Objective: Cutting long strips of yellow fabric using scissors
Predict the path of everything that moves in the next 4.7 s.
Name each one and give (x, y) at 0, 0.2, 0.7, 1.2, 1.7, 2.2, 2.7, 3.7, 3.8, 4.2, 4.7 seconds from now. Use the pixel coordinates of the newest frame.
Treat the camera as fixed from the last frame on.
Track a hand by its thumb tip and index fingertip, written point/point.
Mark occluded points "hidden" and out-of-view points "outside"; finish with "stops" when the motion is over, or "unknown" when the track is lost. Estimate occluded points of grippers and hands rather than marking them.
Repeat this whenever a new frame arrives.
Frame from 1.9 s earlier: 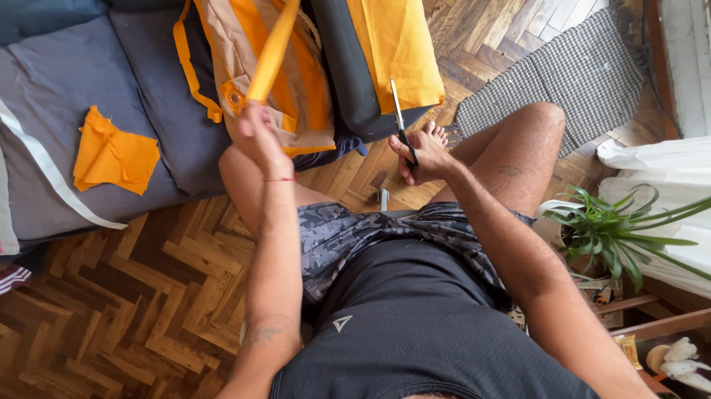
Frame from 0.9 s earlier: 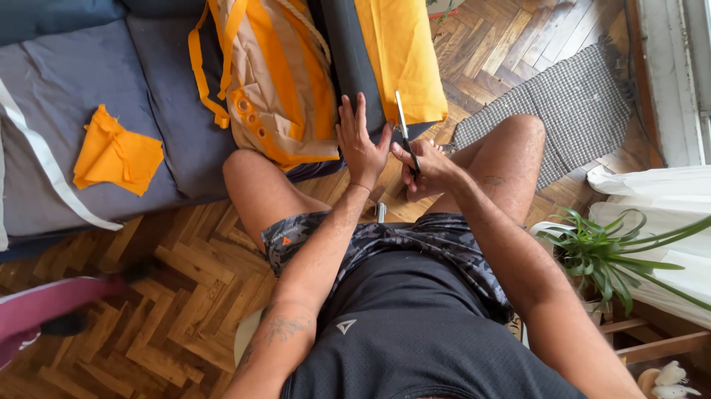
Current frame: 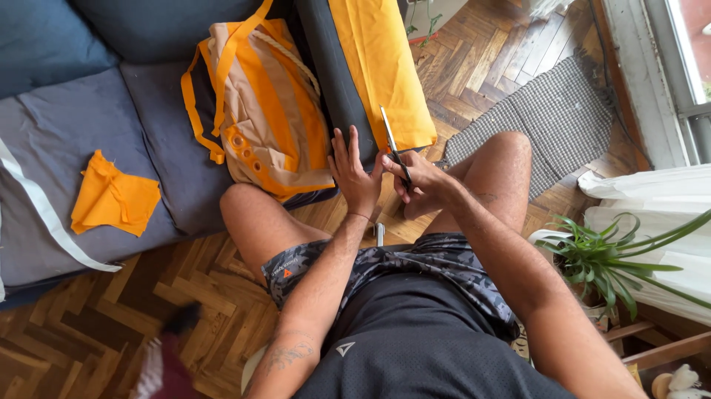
black-handled scissors: (393, 149) (393, 144) (397, 141) (396, 141) (394, 131) (390, 119) (386, 110) (375, 80) (373, 75) (368, 66) (363, 51)
left hand: (385, 151)/(352, 128) (386, 151)/(353, 129) (389, 160)/(395, 150) (389, 165)/(398, 151) (391, 165)/(398, 150) (391, 165)/(399, 148) (391, 165)/(399, 149) (395, 163)/(402, 142) stops
right hand: (379, 160)/(398, 182) (379, 161)/(401, 185) (382, 157)/(407, 178) (383, 152)/(405, 173) (382, 140)/(405, 162) (379, 130)/(399, 152) (371, 122)/(395, 145) (360, 89)/(382, 112) (358, 81)/(379, 106) (354, 71)/(374, 92) (347, 58)/(368, 78)

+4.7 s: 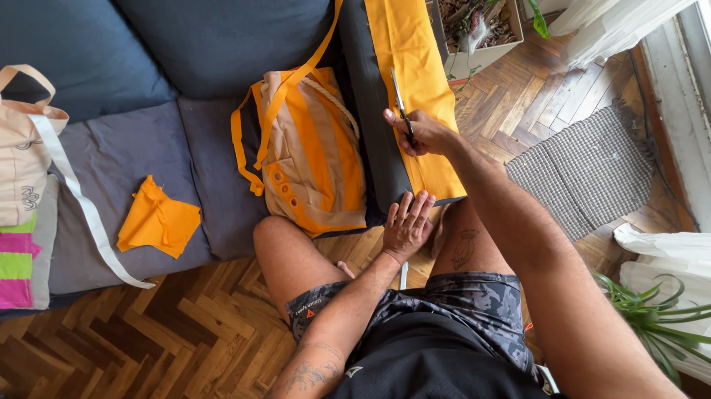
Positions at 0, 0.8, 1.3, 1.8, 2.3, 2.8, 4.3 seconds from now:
black-handled scissors: (401, 109) (394, 88) (394, 85) (392, 79) (388, 82) (384, 70) (375, 13)
left hand: (425, 215)/(433, 196) (425, 213)/(433, 195) (400, 175)/(395, 159) (410, 127)/(384, 93) (410, 125)/(386, 99) (411, 126)/(384, 101) (411, 120)/(383, 94)
right hand: (385, 114)/(403, 133) (378, 92)/(397, 112) (381, 86)/(393, 109) (375, 83)/(389, 108) (370, 88)/(388, 110) (366, 73)/(385, 99) (356, 13)/(374, 38)

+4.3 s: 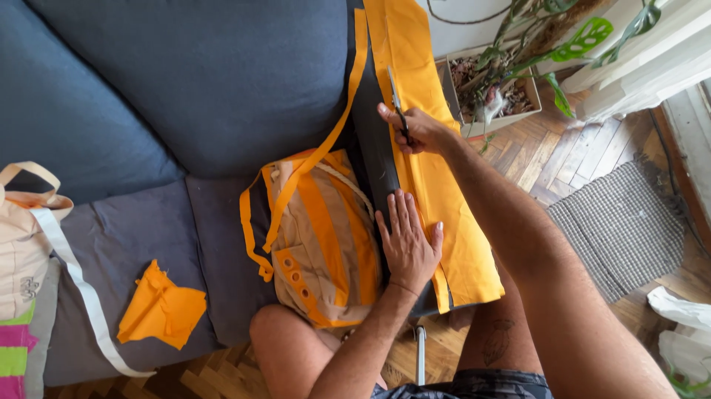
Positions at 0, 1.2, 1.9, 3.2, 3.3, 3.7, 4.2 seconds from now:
black-handled scissors: (398, 107) (387, 56) (382, 27) (496, 220) (495, 246) (517, 309) (523, 331)
yellow fabric strip: hidden hidden hidden (397, 168) (397, 168) (411, 204) (412, 206)
left hand: (440, 223)/(409, 194) (439, 218)/(405, 191) (439, 217)/(405, 190) (399, 244)/(389, 227) (406, 268)/(395, 253) (437, 308)/(435, 292) (438, 289)/(436, 289)
right hand: (378, 109)/(397, 129) (369, 53)/(393, 84) (365, 27)/(387, 55) (494, 260)/(493, 231) (488, 275)/(489, 249) (488, 343)/(496, 320) (493, 359)/(504, 342)

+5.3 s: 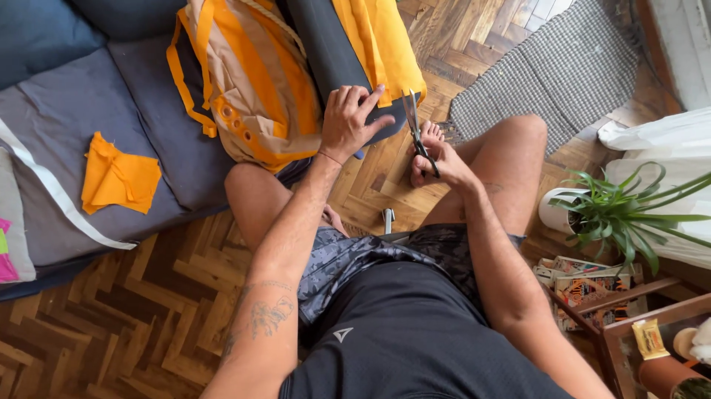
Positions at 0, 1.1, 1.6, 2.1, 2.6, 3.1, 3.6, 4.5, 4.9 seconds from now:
black-handled scissors: (416, 135) (416, 142) (408, 137) (400, 127) (399, 127) (393, 123) stops
long yellow fabric sheet: (389, 47) (389, 47) (389, 47) (389, 47) (389, 47) (372, 32) (371, 32) (372, 45) (374, 44)
yellow fabric strip: (362, 33) outside (353, 2) (320, 17) stops
left hand: (393, 108)/(383, 86) (370, 52)/(366, 51) (377, 81)/(379, 73) (351, 79)/(349, 64) (387, 96)/(388, 112) (383, 100)/(382, 111) (387, 106)/(386, 115) (389, 121)/(388, 125) (388, 128)/(390, 130)
right hand: (411, 158)/(408, 153) (411, 167)/(413, 164) (404, 162)/(407, 161) (392, 151)/(407, 154) (391, 143)/(396, 152) (384, 139)/(394, 152) (381, 136)/(392, 150) (381, 137)/(396, 151) (376, 139)/(392, 151)

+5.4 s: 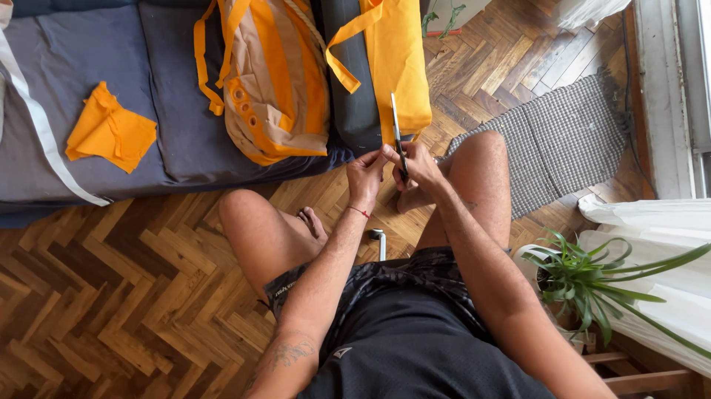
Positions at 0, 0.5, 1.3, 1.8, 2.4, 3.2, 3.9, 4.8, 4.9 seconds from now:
black-handled scissors: (397, 136) (399, 135) (399, 135) (397, 128) (396, 128) (396, 128) (394, 122) (390, 118) (390, 115)
left hand: (388, 150)/(390, 152) (391, 155)/(390, 158) (394, 160)/(391, 165) (389, 164)/(391, 168) (388, 172)/(393, 179) (389, 181)/(393, 189) (390, 188)/(393, 197) (387, 196)/(390, 203) (385, 196)/(389, 204)
right hand: (380, 148)/(392, 164) (383, 142)/(390, 164) (380, 140)/(395, 164) (378, 135)/(395, 160) (378, 135)/(396, 160) (376, 131)/(396, 157) (373, 126)/(393, 151) (371, 118)/(386, 142) (370, 115)/(385, 139)

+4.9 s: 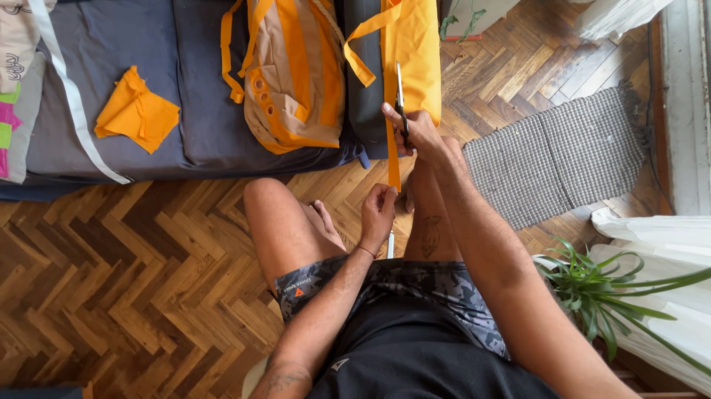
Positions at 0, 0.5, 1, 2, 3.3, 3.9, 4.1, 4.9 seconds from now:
black-handled scissors: (401, 106) (401, 102) (402, 103) (402, 97) (397, 102) (396, 97) (395, 96) (397, 90)
long yellow fabric sheet: (413, 58) (413, 40) (414, 47) (416, 52) (412, 59) (412, 53) stops
left hand: (392, 188)/(396, 196) (389, 187)/(393, 196) (391, 193)/(396, 202) (395, 212)/(399, 220) (387, 224)/(389, 232) (389, 235)/(391, 243) (391, 241)/(394, 247) (392, 259)/(392, 267)
right hand: (381, 105)/(395, 130) (382, 103)/(395, 129) (382, 103)/(396, 127) (382, 103)/(397, 125) (377, 109)/(398, 132) (378, 106)/(394, 126) (379, 103)/(394, 125) (376, 94)/(391, 116)

